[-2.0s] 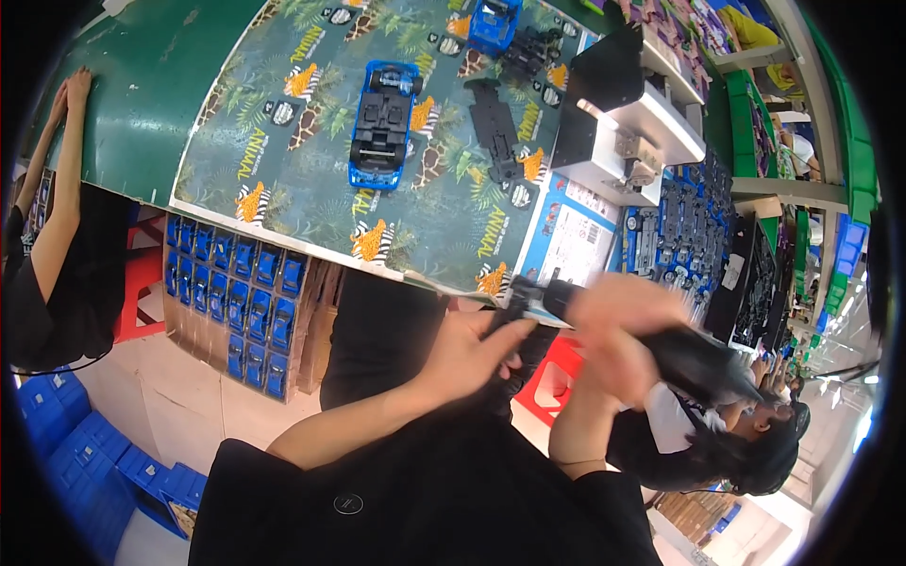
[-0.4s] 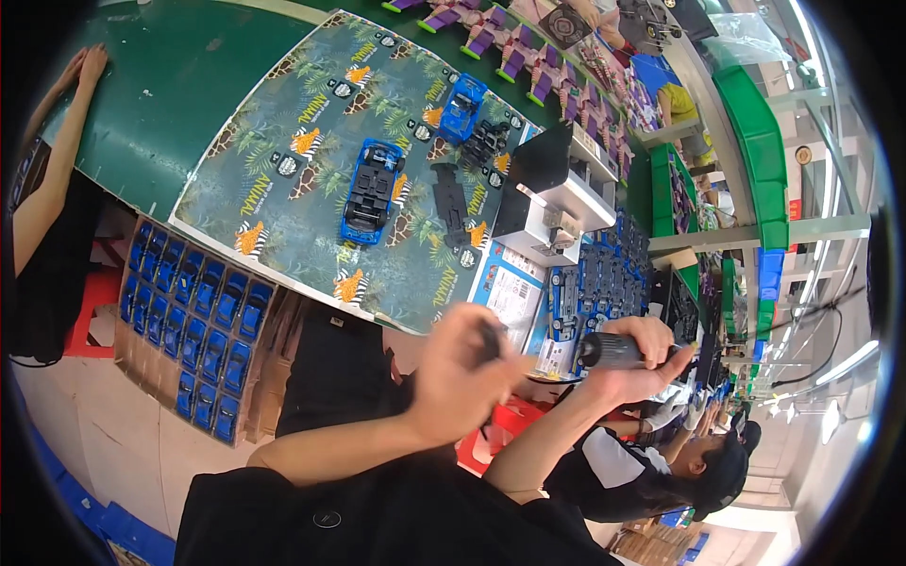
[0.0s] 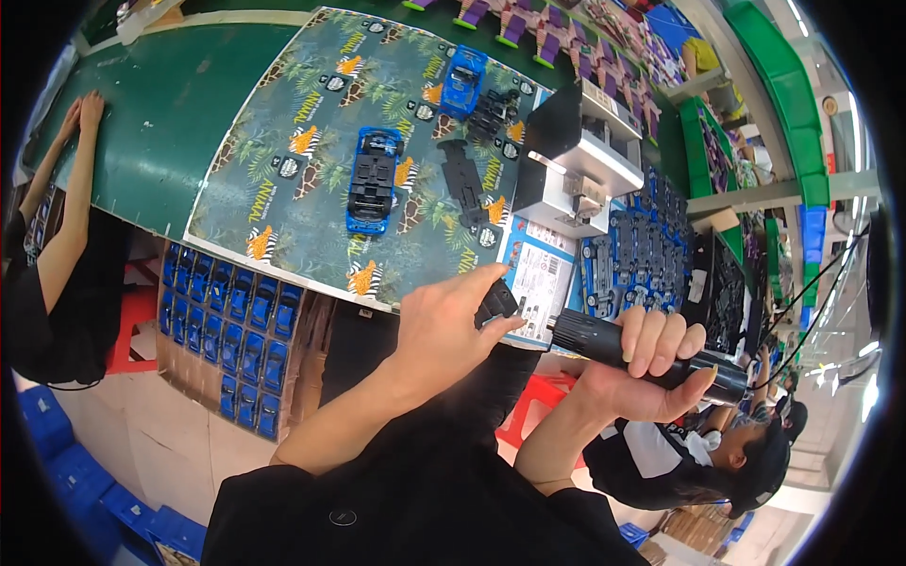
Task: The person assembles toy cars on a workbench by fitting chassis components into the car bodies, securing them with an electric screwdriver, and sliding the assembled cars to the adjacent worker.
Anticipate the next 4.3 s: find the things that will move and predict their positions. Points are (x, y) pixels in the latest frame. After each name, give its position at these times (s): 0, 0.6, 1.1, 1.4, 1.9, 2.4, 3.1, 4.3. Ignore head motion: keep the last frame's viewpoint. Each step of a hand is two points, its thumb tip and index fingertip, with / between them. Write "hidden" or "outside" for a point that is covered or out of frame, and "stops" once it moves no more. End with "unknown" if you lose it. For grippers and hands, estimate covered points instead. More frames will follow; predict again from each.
black electric screwdriver: (648, 355) (647, 339) (651, 325) (651, 328) (652, 329) (664, 339) (665, 335) (679, 328)
black toy car chassis plate: (494, 306) (513, 312) (506, 289) (512, 279) (535, 297) (539, 309) (540, 320) (526, 342)
left hand: (511, 325)/(500, 275) (522, 327)/(526, 277) (489, 283)/(513, 267) (503, 282)/(511, 251) (527, 301)/(530, 272) (563, 322)/(555, 285) (566, 355)/(570, 300) (534, 303)/(540, 292)
right hand: (716, 379)/(688, 356) (704, 357)/(678, 338) (702, 323)/(681, 316) (709, 331)/(690, 322) (717, 337)/(694, 326) (723, 372)/(701, 343) (730, 336)/(710, 326) (700, 333)/(683, 296)

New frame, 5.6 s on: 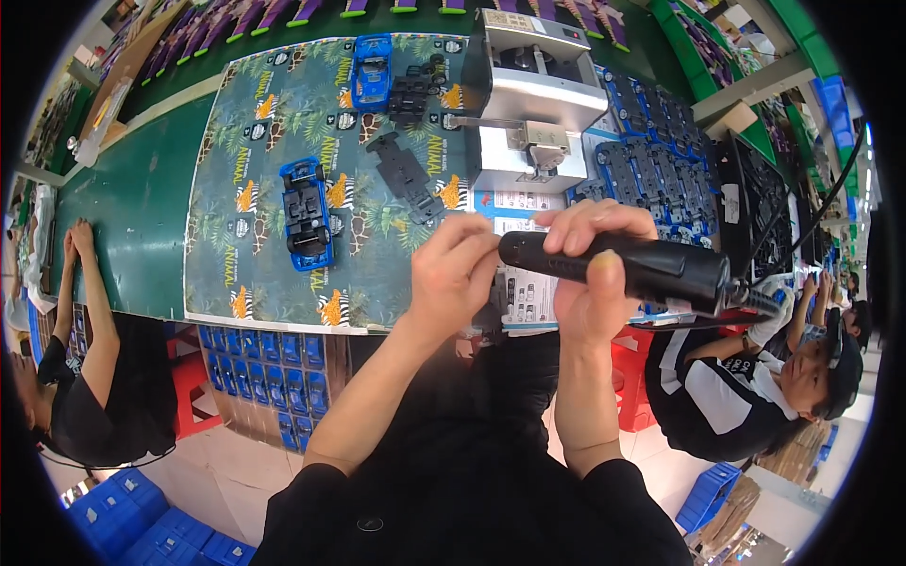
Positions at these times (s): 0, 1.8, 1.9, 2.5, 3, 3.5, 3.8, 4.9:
black electric screwdriver: (616, 265) (695, 304) (695, 293) (689, 301) (687, 281) (666, 265) (653, 269) (631, 244)
black toy car chassis plate: (491, 307) (470, 350) (472, 343) (448, 360) (431, 340) (437, 275) (445, 282) (430, 323)
left hand: (495, 254)/(495, 247) (519, 397)/(489, 346) (521, 397)/(495, 344) (499, 393)/(461, 359) (393, 324)/(389, 314) (479, 296)/(434, 278) (480, 302)/(437, 287) (442, 308)/(454, 294)
right hand: (585, 272)/(593, 218) (535, 366)/(535, 361) (538, 358)/(538, 351) (535, 371)/(526, 357) (540, 340)/(534, 328) (533, 294)/(532, 283) (522, 296)/(522, 283) (535, 279)/(535, 275)

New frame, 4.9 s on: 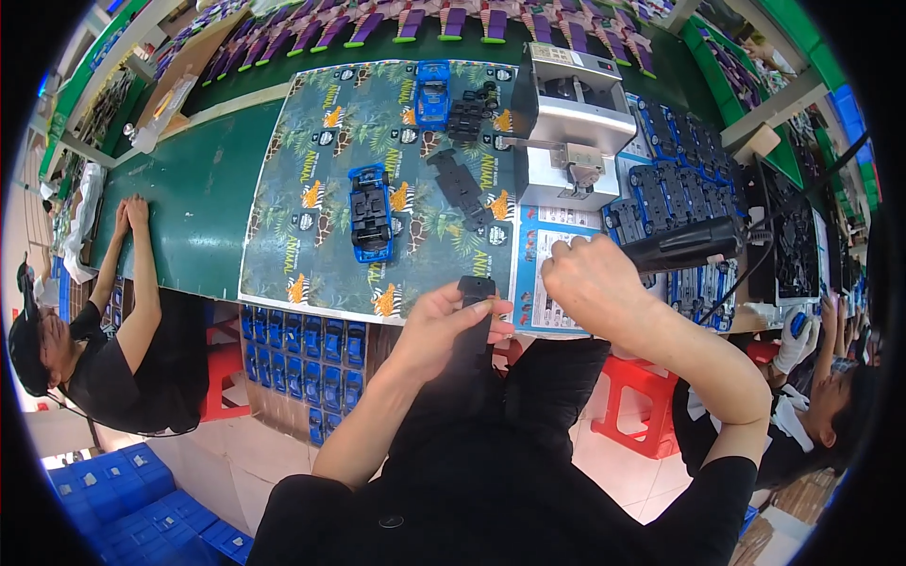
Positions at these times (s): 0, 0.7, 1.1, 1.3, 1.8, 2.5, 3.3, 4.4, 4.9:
black toy car chassis plate: (474, 318) (489, 331) (547, 354) (542, 364) (551, 355) (586, 380) (580, 369) (493, 281) (476, 274)
left hand: (486, 305)/(497, 294) (498, 330)/(503, 303) (526, 352)/(540, 323) (546, 365)/(549, 344) (496, 369)/(502, 358) (530, 320)/(532, 297) (420, 231)/(417, 227) (429, 289)/(429, 280) (399, 187)/(343, 163)
right hand: (570, 284)/(570, 281) (549, 322)/(540, 301) (516, 379)/(530, 317) (533, 389)/(532, 367) (548, 375)/(548, 380) (577, 404)/(576, 398) (580, 404)/(574, 401) (501, 320)/(494, 314) (506, 292)/(499, 270)

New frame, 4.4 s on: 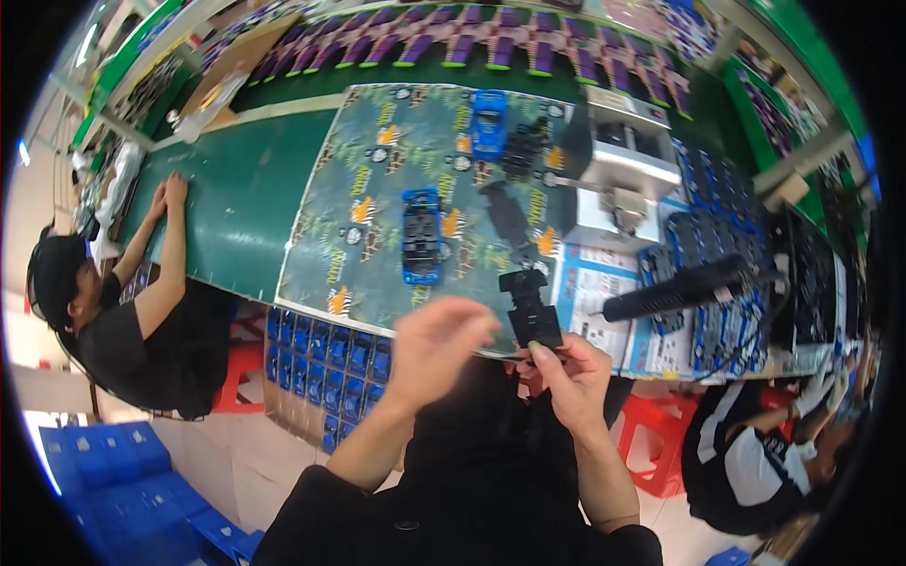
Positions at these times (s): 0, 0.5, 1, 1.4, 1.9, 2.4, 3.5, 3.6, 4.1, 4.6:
black toy car chassis plate: (532, 313) (517, 305) (516, 323) (522, 322) (564, 285) (534, 300) (542, 412) (525, 412) (504, 406) (506, 398)
blue toy car body: (420, 236) (420, 236) (419, 238) (417, 238) (451, 278) (486, 347) (504, 395) (501, 398) (497, 405) (505, 399)
left hand: (472, 315)/(472, 307) (447, 212)/(391, 181) (441, 207)/(398, 180) (433, 225)/(384, 201) (468, 266)/(456, 244) (507, 341)/(504, 310) (490, 342)/(533, 353) (485, 340)/(536, 356) (472, 349)/(538, 375) (530, 397)/(538, 367)
right hand: (537, 350)/(530, 344) (543, 324)/(540, 303) (534, 338)/(534, 323) (543, 339)/(542, 325) (561, 320)/(554, 308) (552, 336)/(542, 327) (579, 386)/(555, 401) (564, 389)/(539, 407) (534, 393)/(516, 410) (551, 387)/(518, 359)

